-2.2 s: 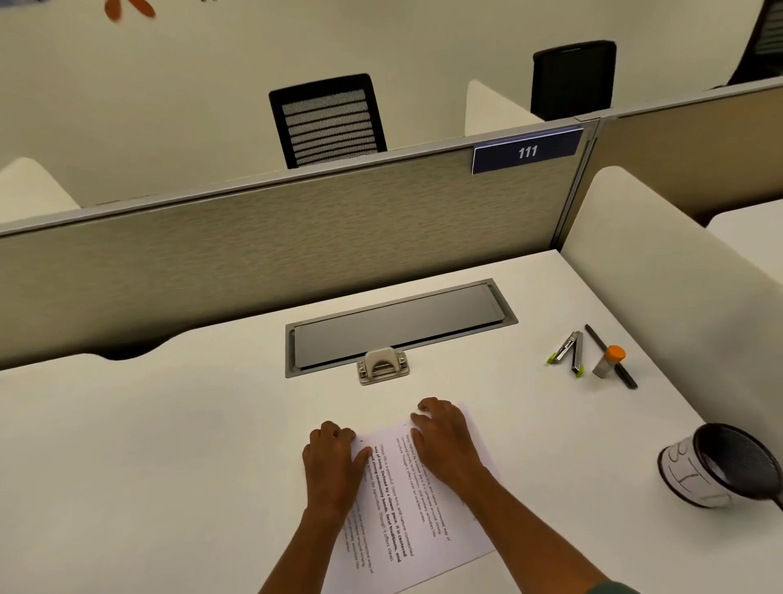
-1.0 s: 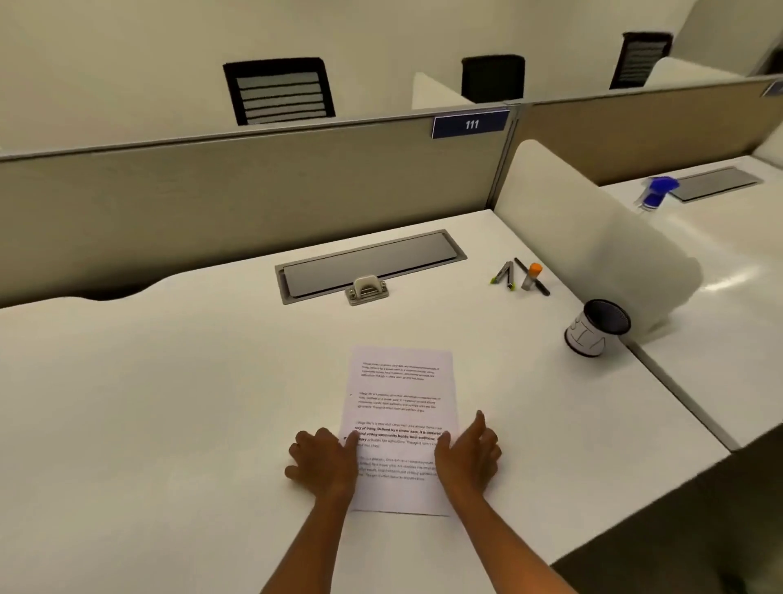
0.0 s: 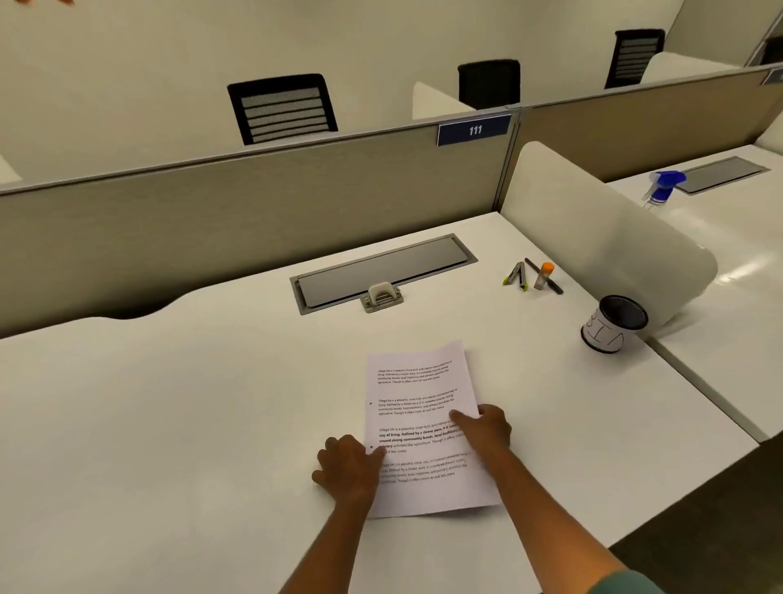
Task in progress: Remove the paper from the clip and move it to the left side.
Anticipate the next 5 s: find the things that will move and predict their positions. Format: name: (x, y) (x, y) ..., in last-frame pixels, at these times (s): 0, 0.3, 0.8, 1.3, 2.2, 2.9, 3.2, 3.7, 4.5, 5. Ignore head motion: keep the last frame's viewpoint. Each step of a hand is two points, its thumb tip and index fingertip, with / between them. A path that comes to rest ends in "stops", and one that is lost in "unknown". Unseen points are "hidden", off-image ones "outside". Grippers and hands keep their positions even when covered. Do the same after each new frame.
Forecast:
stack of printed paper sheets: (423, 425) (422, 424) (422, 420) (416, 407) (367, 368) (351, 386) (349, 399) (350, 403) (352, 387) (355, 385)
left hand: (381, 447)/(358, 451) (381, 448)/(352, 447) (377, 442)/(352, 446) (354, 403)/(363, 435) (319, 386)/(319, 379) (295, 423)/(303, 420) (303, 435)/(299, 424) (308, 430)/(294, 422) (296, 419)/(291, 407) (304, 421)/(298, 405)
right hand: (451, 413)/(462, 416) (450, 409)/(461, 414) (455, 414)/(458, 410) (452, 413)/(452, 410) (408, 352)/(409, 347) (400, 384)/(397, 375) (398, 398)/(392, 389) (398, 395)/(394, 384) (403, 386)/(399, 375) (405, 387)/(401, 377)

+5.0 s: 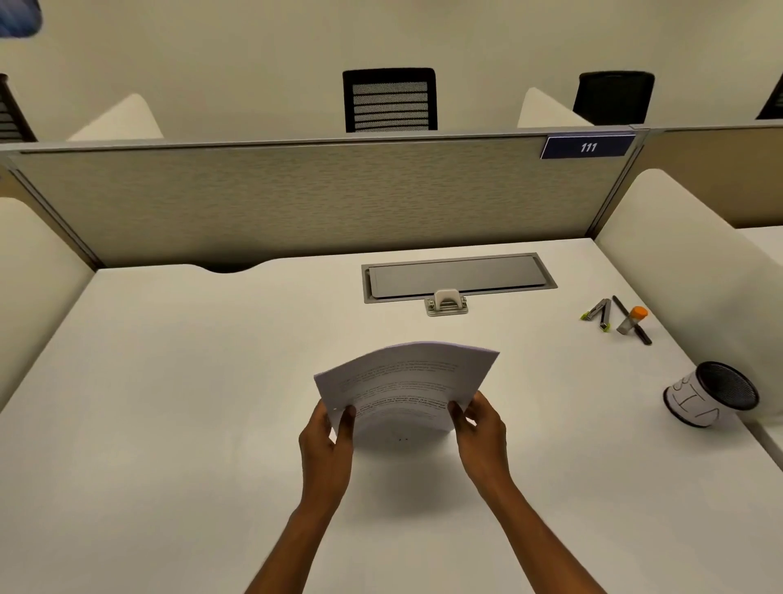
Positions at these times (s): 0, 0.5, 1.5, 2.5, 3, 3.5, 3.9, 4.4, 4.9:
stack of printed paper sheets: (404, 387) (404, 382) (444, 388) (513, 426) (512, 427) (511, 426) (510, 425) (495, 422) (333, 409)
left hand: (350, 409)/(347, 391) (346, 410)/(348, 393) (384, 415)/(384, 409) (459, 524)/(459, 468) (461, 522)/(451, 467) (463, 521)/(446, 471) (443, 492)/(444, 466) (425, 483)/(428, 459) (271, 470)/(282, 445)
right hand: (453, 402)/(451, 391) (457, 407)/(453, 398) (508, 417)/(505, 398) (546, 530)/(552, 446) (539, 518)/(558, 449) (544, 521)/(545, 451) (560, 483)/(554, 459) (553, 490)/(552, 471) (409, 467)/(415, 446)

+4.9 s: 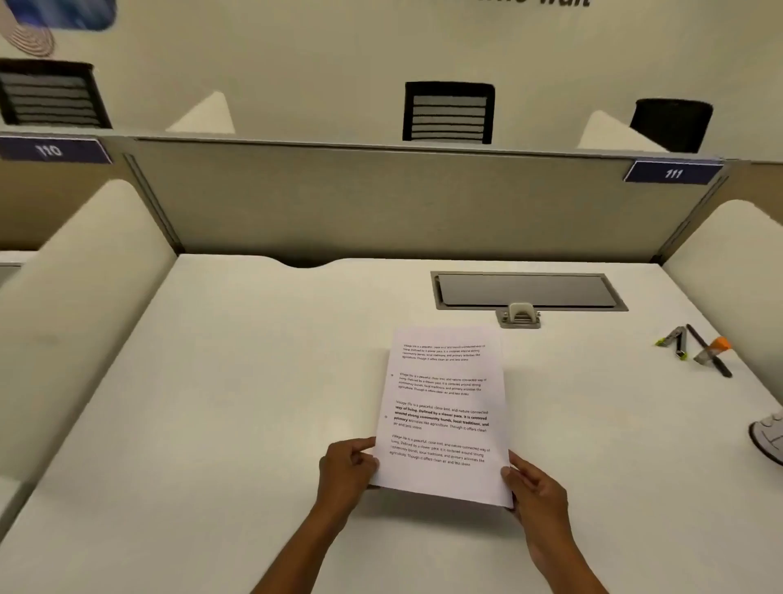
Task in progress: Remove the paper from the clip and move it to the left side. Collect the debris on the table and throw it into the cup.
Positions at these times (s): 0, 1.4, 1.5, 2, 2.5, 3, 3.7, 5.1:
stack of printed paper sheets: (444, 409) (225, 327) (223, 325) (211, 312) (209, 308) stops
left hand: (370, 464)/(377, 440) (135, 365)/(143, 354) (133, 362)/(142, 351) (125, 349)/(132, 348) (125, 347)/(132, 345) (163, 335)/(153, 324) (293, 359)/(275, 317) (474, 468)/(449, 431)
right hand: (504, 475)/(506, 454) (254, 351)/(251, 340) (250, 348)/(250, 338) (239, 336)/(240, 338) (238, 328)/(239, 332) (252, 325)/(268, 317) (333, 350)/(368, 317) (535, 441)/(530, 423)

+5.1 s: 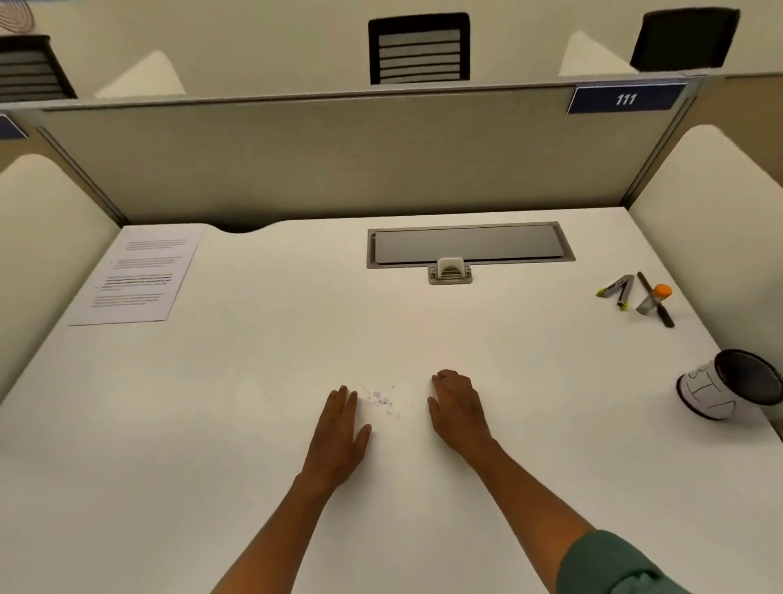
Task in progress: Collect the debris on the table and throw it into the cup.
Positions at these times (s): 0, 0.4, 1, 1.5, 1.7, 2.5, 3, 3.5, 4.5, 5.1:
pile of tiny paper scraps: (380, 400) (379, 400) (379, 409) (373, 413) (374, 413) (375, 421) stops
left hand: (365, 423)/(348, 389) (358, 416)/(358, 383) (333, 439)/(329, 407) (355, 418)/(351, 396) (341, 410)/(344, 386) (339, 440)/(340, 408) (364, 461)/(370, 422) (349, 450)/(332, 412) (374, 473)/(355, 432) (369, 446)/(360, 408)
right hand: (435, 397)/(437, 380) (385, 390)/(382, 394) (428, 415)/(419, 393) (402, 407)/(390, 391) (389, 399)/(376, 381) (431, 415)/(415, 391) (389, 431)/(378, 411) (382, 462)/(401, 412) (383, 443)/(391, 411) (393, 447)/(404, 411)

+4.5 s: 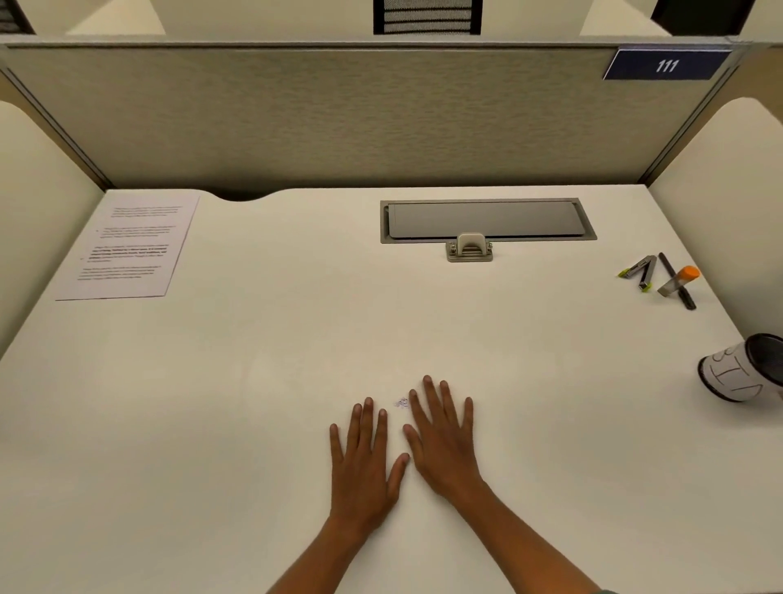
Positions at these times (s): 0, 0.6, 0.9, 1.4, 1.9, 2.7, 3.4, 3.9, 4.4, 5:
pile of tiny paper scraps: (403, 403) (403, 403) (403, 403) (403, 406) (401, 404) (404, 398) (396, 401) (398, 402) (408, 393) (453, 376)
left hand: (401, 456)/(379, 414) (396, 429)/(383, 390) (384, 424)/(374, 386) (391, 432)/(388, 393) (343, 426)/(339, 391) (379, 415)/(372, 378) (387, 419)/(374, 381) (383, 418)/(375, 382) (372, 410)/(367, 375) (400, 391)/(395, 353)
right hand: (410, 427)/(415, 394) (420, 430)/(429, 393) (423, 413)/(436, 378) (407, 428)/(411, 391) (394, 454)/(389, 418) (417, 413)/(417, 385) (391, 415)/(391, 403) (420, 414)/(408, 412) (415, 397)/(408, 395) (448, 379)/(451, 375)

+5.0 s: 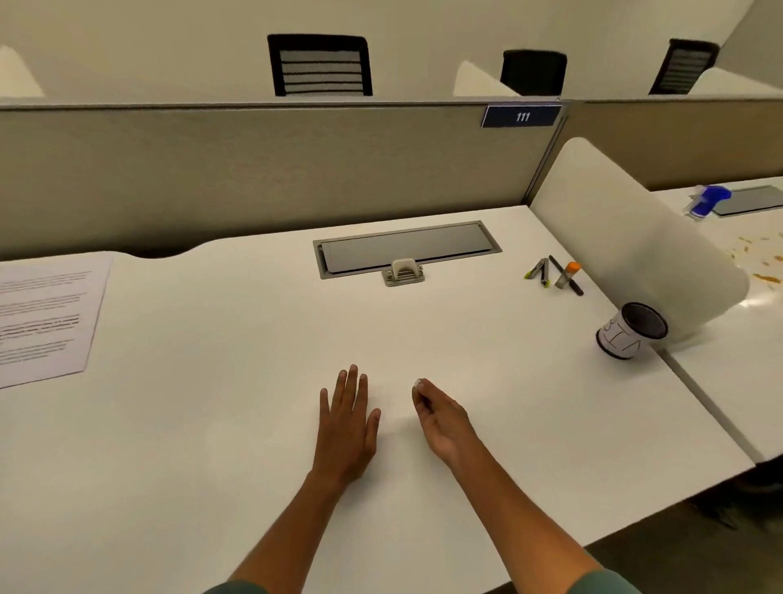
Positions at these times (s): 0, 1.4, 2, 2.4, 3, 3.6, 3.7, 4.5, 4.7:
pile of tiny paper scraps: (418, 383) (674, 296) (650, 307) hidden hidden hidden hidden hidden hidden
left hand: (372, 411)/(361, 376) (618, 327)/(600, 295) (609, 328)/(592, 296) (604, 326)/(584, 294) (514, 336)/(492, 301) (362, 381)/(336, 350) (346, 391)/(321, 360) (333, 433)/(315, 399) (333, 434)/(315, 399)
right hand: (415, 387)/(417, 384) (670, 298)/(680, 295) (658, 308)/(648, 306) (642, 307)/(648, 290) (526, 325)/(536, 288) (396, 374)/(406, 328) (389, 383)/(399, 337) (368, 436)/(366, 436) (382, 429)/(381, 411)

